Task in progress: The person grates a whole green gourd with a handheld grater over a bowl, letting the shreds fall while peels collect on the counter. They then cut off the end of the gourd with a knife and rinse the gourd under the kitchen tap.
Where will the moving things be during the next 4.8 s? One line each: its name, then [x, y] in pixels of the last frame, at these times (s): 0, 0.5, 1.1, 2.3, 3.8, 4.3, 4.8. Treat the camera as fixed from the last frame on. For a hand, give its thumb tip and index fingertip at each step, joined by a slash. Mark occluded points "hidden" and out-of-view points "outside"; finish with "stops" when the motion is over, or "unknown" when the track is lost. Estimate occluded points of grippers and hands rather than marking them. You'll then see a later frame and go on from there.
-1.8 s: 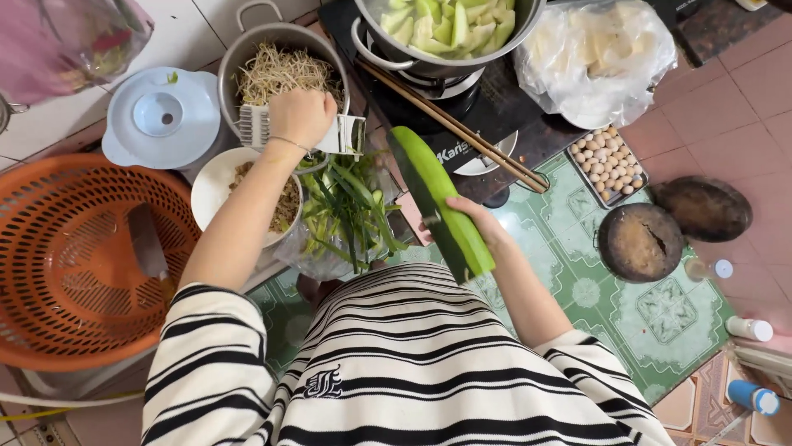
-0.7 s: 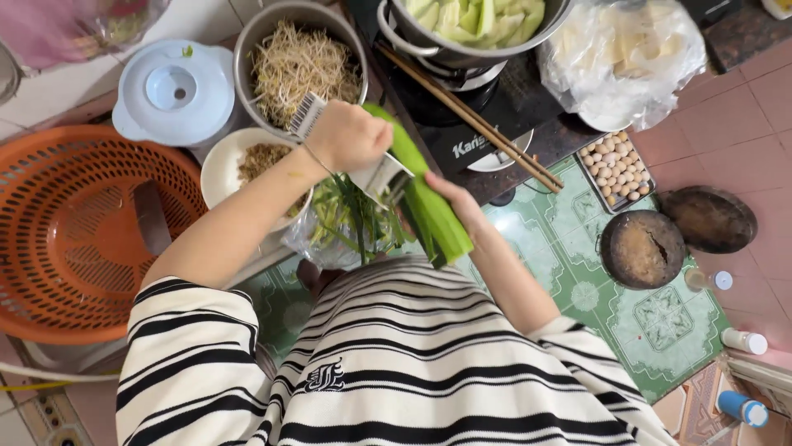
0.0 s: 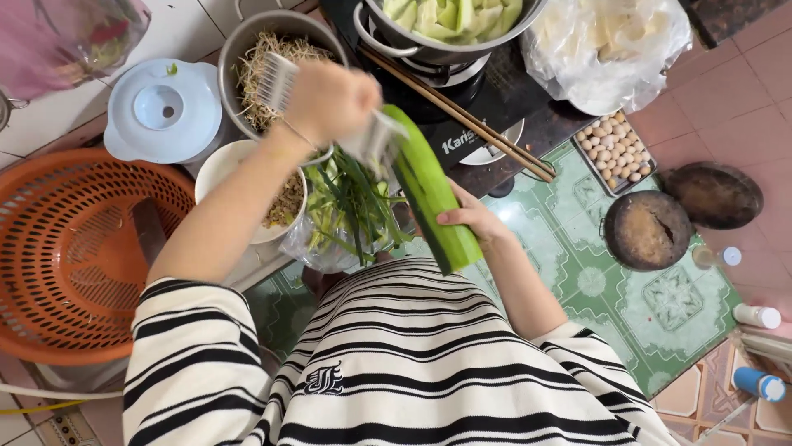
green gourd: [431, 188] [441, 226] [432, 172] [434, 184] [430, 180] [428, 194] [446, 196]
white handheld grater: [332, 114] [296, 107] [349, 207] [384, 202] [324, 173] [346, 181] [292, 92]
left hand: [370, 89]/[366, 105] [336, 85]/[319, 110] [410, 172]/[389, 185] [422, 169]/[409, 179] [389, 138]/[379, 148] [401, 159]/[385, 167] [327, 61]/[327, 78]
right hand: [442, 216]/[420, 179] [467, 271]/[435, 208] [438, 181]/[426, 176] [459, 190]/[430, 187] [449, 178]/[412, 187] [437, 184]/[412, 195] [475, 202]/[431, 199]

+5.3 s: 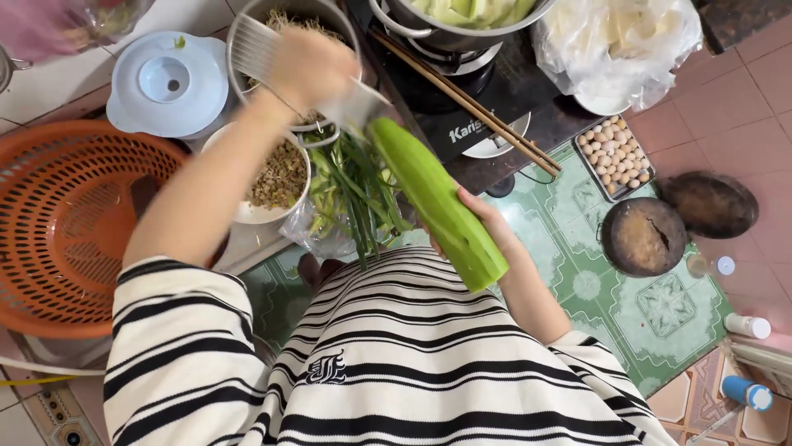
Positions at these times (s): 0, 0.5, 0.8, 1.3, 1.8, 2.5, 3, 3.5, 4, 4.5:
green gourd: [438, 204] [417, 143] [437, 198] [438, 187] [421, 147] [411, 185] [450, 179] [450, 172] [436, 192] [414, 181]
white handheld grater: [309, 77] [413, 195] [309, 97] [354, 130] [337, 174] [340, 163] stops
kitchen knife with wooden handle: [145, 198] [145, 198] [145, 198] [145, 198] [145, 198] [145, 198] [145, 198] [145, 198] [140, 210] [120, 199]
left hand: [354, 83]/[346, 85] [460, 190]/[437, 192] [371, 97]/[356, 102] [391, 127]/[380, 132] [353, 147]/[330, 169] [381, 155]/[370, 129] [395, 155]/[392, 157] [388, 155]/[385, 139] [180, 237]/[145, 227] [202, 258]/[187, 255]
right hand: [463, 184]/[429, 189] [446, 179]/[433, 149] [455, 186]/[437, 157] [451, 167]/[432, 143] [424, 201]/[463, 132] [438, 185]/[388, 188] [468, 188]/[432, 178] [453, 200]/[447, 179] [445, 220]/[450, 174] [429, 211]/[436, 171]

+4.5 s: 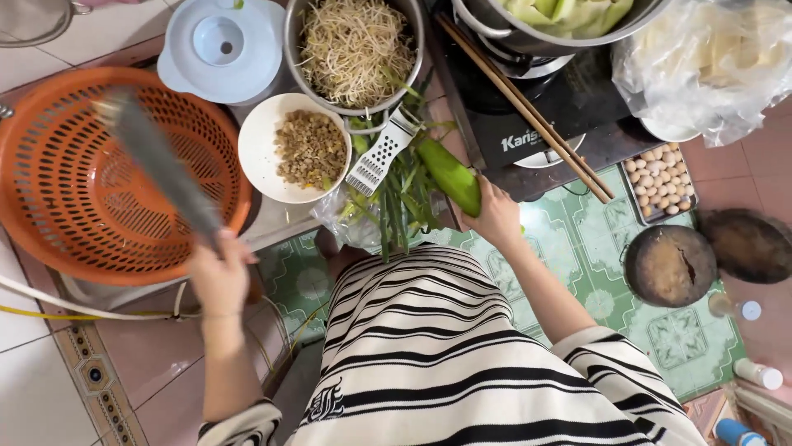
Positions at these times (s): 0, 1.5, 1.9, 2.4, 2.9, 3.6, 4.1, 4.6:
green gourd: [455, 180] [456, 176] [458, 186] [462, 184] [462, 182] [467, 188] [492, 225] [438, 197]
kitchen knife with wooden handle: [163, 167] [439, 178] [431, 183] [466, 220] [480, 212] [484, 204] [476, 219] [315, 191]
left hand: [233, 231]/[218, 224] [412, 222]/[410, 216] [396, 227]/[398, 209] [418, 270]/[417, 249] [441, 266]/[436, 256] [441, 241]/[440, 231] [422, 241]/[429, 229] [330, 244]/[320, 243]
right hand: [465, 213]/[481, 173] [454, 199]/[481, 165] [465, 219]/[493, 175] [470, 223]/[498, 194] [467, 222]/[499, 197] [466, 224]/[501, 207] [476, 236]/[504, 215] [419, 211]/[446, 180]

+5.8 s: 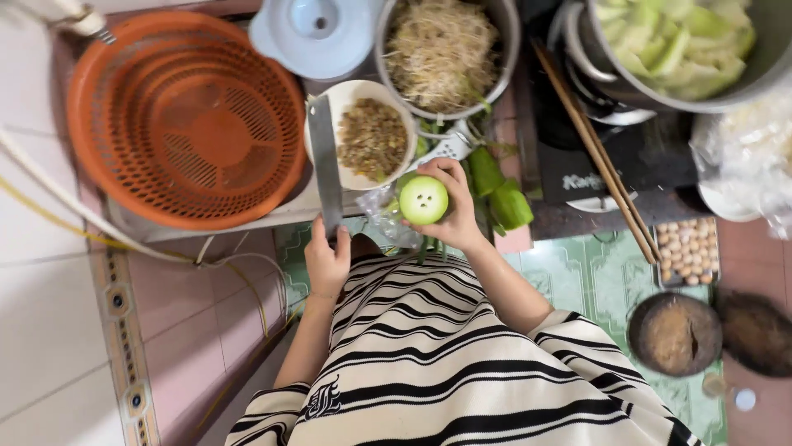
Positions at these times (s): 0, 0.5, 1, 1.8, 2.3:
green gourd: [423, 198] [215, 144] [71, 111] [148, 63] [124, 48]
kitchen knife with wooden handle: [324, 165] [186, 130] [51, 122] stops
left hand: [343, 227]/[331, 211] [204, 183]/[192, 151] [108, 139]/[75, 95] outside [45, 47]/[18, 19]
right hand: [408, 219]/[423, 169] [213, 174]/[199, 117] [81, 137]/[44, 72] [142, 87]/[142, 34] [111, 62]/[117, 9]

